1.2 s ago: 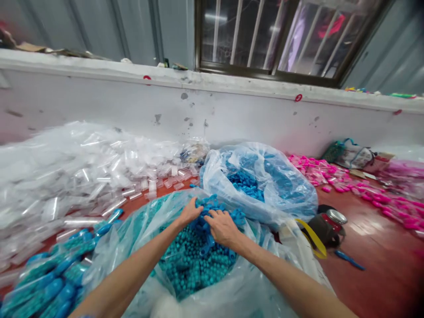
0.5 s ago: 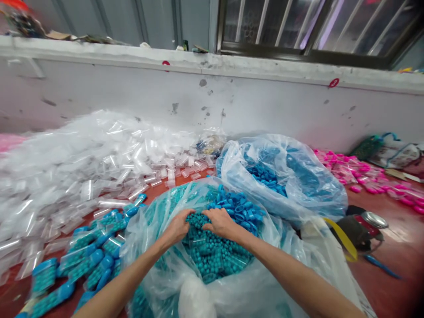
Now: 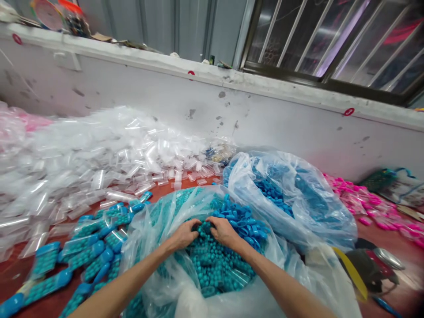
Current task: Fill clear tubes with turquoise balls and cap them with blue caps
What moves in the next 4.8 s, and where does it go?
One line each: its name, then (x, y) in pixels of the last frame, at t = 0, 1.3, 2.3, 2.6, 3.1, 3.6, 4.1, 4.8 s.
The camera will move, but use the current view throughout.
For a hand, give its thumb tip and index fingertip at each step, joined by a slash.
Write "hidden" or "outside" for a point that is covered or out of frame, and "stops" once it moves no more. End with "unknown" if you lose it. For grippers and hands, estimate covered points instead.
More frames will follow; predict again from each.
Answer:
clear tube of turquoise balls: (202, 229) (204, 219) (208, 228) (208, 228) (206, 228) (210, 225) (209, 227) (207, 230)
blue cap: hidden hidden (226, 225) (217, 218) (218, 217) (215, 214) (215, 217) (211, 220)
left hand: (196, 234)/(205, 226) (214, 215)/(211, 218) (217, 222)/(217, 218) (217, 226)/(217, 220) (215, 224)/(214, 218) (219, 222)/(214, 209) (216, 224)/(213, 210) (215, 223)/(214, 215)
right hand: (211, 229)/(203, 222) (214, 217)/(209, 213) (227, 230)/(222, 228) (222, 221)/(217, 216) (225, 219)/(217, 215) (221, 216)/(216, 218) (221, 218)/(216, 219) (219, 223)/(216, 229)

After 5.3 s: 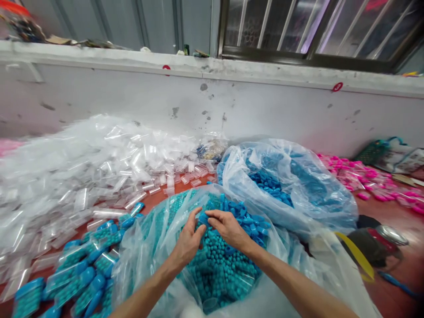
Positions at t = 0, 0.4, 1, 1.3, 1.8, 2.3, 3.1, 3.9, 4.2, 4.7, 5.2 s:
clear tube of turquoise balls: (200, 229) (201, 237) (202, 240) (151, 236) hidden hidden hidden hidden hidden hidden hidden
blue cap: (203, 217) (202, 223) (202, 226) (157, 223) hidden hidden hidden hidden hidden hidden hidden
clear tube of turquoise balls: hidden hidden hidden hidden (196, 231) (197, 225) (199, 234) (205, 235) (206, 235) (204, 235) (203, 237)
blue cap: hidden hidden hidden hidden hidden hidden (221, 215) (218, 224) (216, 224) (209, 224) (206, 226)
left hand: (206, 224)/(202, 210) (209, 225)/(208, 220) (209, 228)/(210, 226) (161, 227)/(160, 218) (194, 231)/(202, 222) (202, 225)/(199, 225) (208, 228)/(207, 222) (213, 235)/(212, 220) (212, 233)/(211, 219) stops
right hand: (208, 219)/(203, 215) (200, 253)/(200, 218) (199, 253)/(199, 221) (214, 226)/(212, 222) (219, 231)/(214, 235) (210, 219)/(205, 221) (221, 214)/(217, 215) (214, 228)/(215, 225) (213, 226)/(213, 227) (218, 231)/(211, 224) (216, 235)/(208, 234)

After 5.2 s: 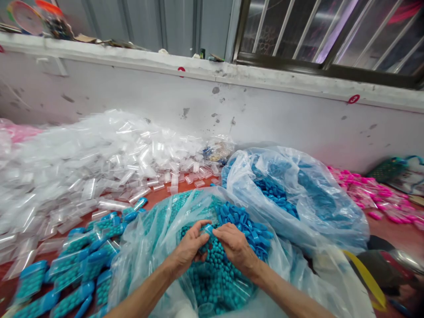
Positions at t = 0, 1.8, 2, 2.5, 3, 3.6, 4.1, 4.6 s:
clear tube of turquoise balls: hidden hidden hidden (202, 231) (202, 235) (206, 224) (209, 230) (205, 240)
blue cap: hidden hidden hidden hidden hidden (219, 218) (219, 221) (208, 228)
right hand: (218, 238)/(210, 236) (214, 240)/(208, 236) (199, 244)/(197, 235) (209, 226)/(202, 222) (227, 243)/(222, 242) (220, 224)/(216, 220) (224, 224)/(218, 226) (216, 232)/(212, 236)

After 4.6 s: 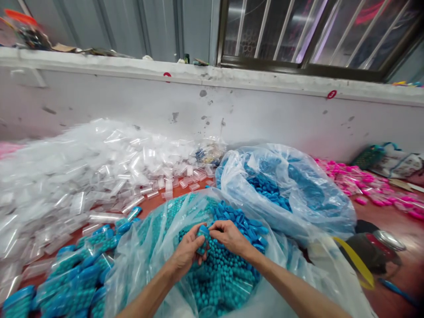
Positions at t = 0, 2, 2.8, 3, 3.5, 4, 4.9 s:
clear tube of turquoise balls: (201, 243) (197, 251) hidden hidden hidden hidden hidden
blue cap: (204, 231) (193, 238) hidden hidden hidden hidden hidden
clear tube of turquoise balls: hidden hidden hidden (193, 243) (201, 237) (197, 243) (199, 249)
blue cap: hidden hidden hidden hidden hidden (223, 230) (204, 238)
left hand: (208, 235)/(207, 225) (196, 241)/(199, 230) (139, 249)/(146, 238) (184, 241)/(191, 232) (201, 237)/(205, 235) (205, 240)/(205, 238) (205, 242)/(204, 236)
right hand: (212, 233)/(208, 239) (193, 262)/(187, 230) (212, 248)/(201, 249) (208, 253)/(203, 252) (214, 231)/(213, 237) (226, 242)/(221, 243) (212, 236)/(206, 237)

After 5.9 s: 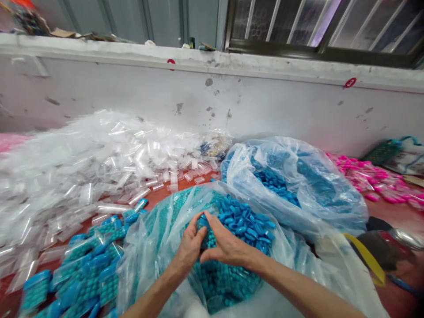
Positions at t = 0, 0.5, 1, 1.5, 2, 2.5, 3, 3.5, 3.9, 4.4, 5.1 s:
clear tube of turquoise balls: (202, 234) (204, 236) (115, 257) hidden hidden hidden hidden hidden hidden hidden hidden
blue cap: (203, 220) (202, 220) (122, 245) hidden hidden hidden hidden hidden hidden hidden hidden
clear tube of turquoise balls: hidden hidden hidden (200, 228) (203, 227) (204, 222) (206, 230) (206, 235) (208, 235) (206, 234) (204, 240)
blue cap: hidden hidden hidden hidden hidden (214, 213) (213, 217) (210, 224) (210, 224) (205, 221) (205, 229)
left hand: (209, 225)/(205, 212) (211, 222)/(208, 217) (117, 235)/(113, 225) (195, 233)/(204, 222) (206, 228)/(207, 229) (207, 223)/(206, 227) (212, 227)/(213, 215) (213, 228)/(211, 219) (212, 225)/(211, 220) (210, 221)/(208, 216) (209, 227)/(208, 224)
right hand: (200, 255)/(201, 215) (198, 248)/(200, 217) (193, 249)/(194, 233) (208, 232)/(203, 232) (221, 222)/(224, 222) (212, 214)/(213, 218) (213, 213)/(215, 219) (210, 218)/(214, 224) (215, 214)/(216, 222) (202, 252)/(205, 222) (211, 244)/(208, 234)

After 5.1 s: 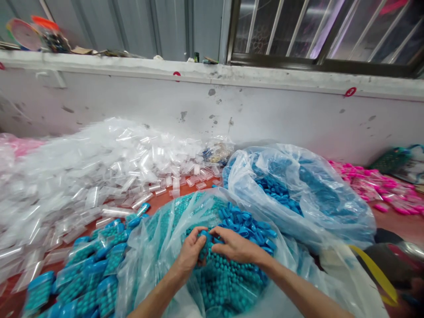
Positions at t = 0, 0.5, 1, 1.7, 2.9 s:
blue cap: (205, 235) (205, 229) (199, 226) hidden hidden
clear tube of turquoise balls: hidden hidden hidden (210, 263) (208, 246)
left hand: (209, 233)/(208, 230) (209, 229)/(207, 220) (209, 224)/(205, 223) (165, 244)/(168, 231) (213, 240)/(212, 237)
right hand: (211, 251)/(208, 241) (204, 249)/(200, 226) (195, 252)/(196, 222) (215, 269)/(215, 264) (222, 237)/(220, 236)

